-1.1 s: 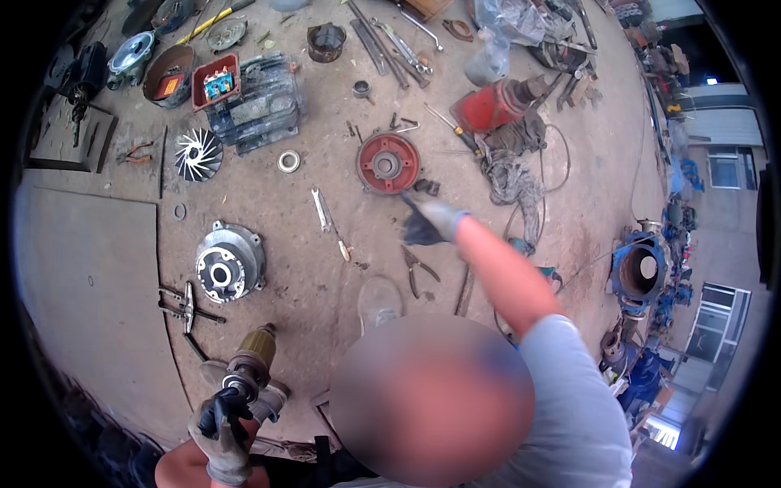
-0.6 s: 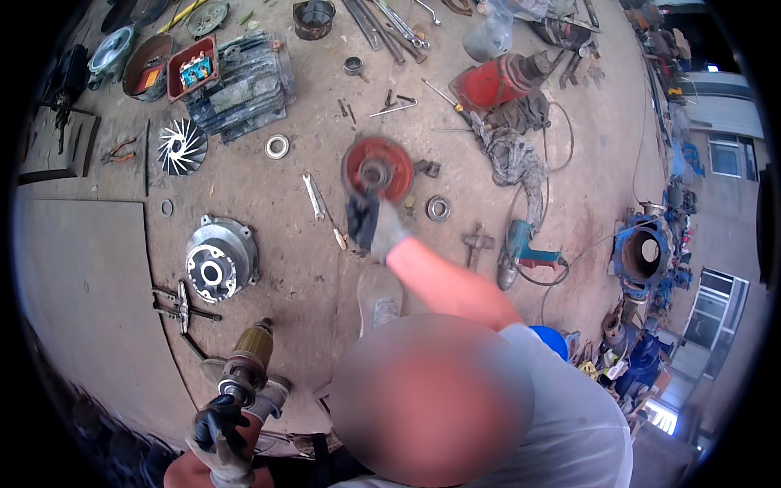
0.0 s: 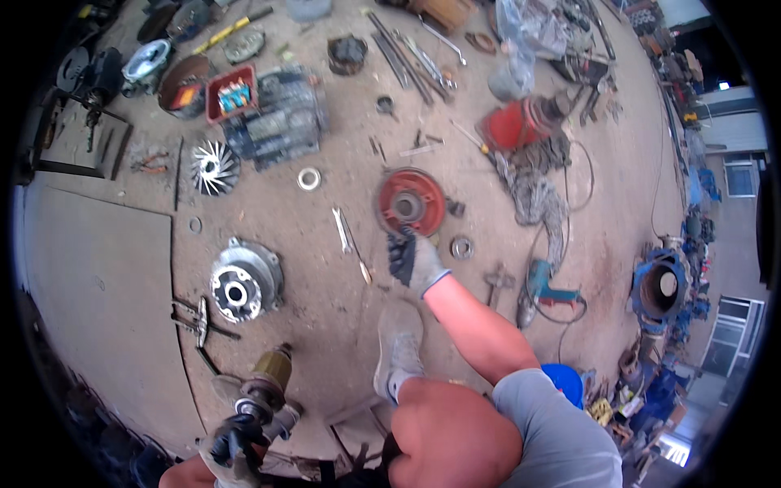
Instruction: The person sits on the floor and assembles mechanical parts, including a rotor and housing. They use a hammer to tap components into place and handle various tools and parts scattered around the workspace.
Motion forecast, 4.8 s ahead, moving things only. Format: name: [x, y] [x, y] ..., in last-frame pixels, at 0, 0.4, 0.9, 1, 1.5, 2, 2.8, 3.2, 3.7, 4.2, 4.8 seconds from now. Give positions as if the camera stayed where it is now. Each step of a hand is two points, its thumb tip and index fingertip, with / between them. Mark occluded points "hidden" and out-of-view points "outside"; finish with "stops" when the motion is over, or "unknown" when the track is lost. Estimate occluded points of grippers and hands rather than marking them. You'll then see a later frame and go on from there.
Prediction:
motor rotor with shaft and bearing: [266, 386] [257, 394] [240, 403] [231, 418] [249, 367] [310, 336] [293, 367] [287, 372] [292, 372] [303, 380] [273, 388]
round red end cover: [409, 203] [446, 175] [439, 177] stops
left hand: [244, 438]/[243, 430] [245, 429]/[263, 430] [240, 430]/[216, 397] [228, 439]/[196, 398] unknown
right hand: [406, 226]/[400, 237] [437, 185]/[429, 189] [326, 344]/[314, 283] [295, 433]/[241, 376] [209, 323]/[215, 317] [253, 303]/[267, 303] [269, 332]/[278, 333] [271, 324]/[275, 322] [296, 323]/[298, 332] [322, 350]/[320, 348] [301, 382]/[300, 374]

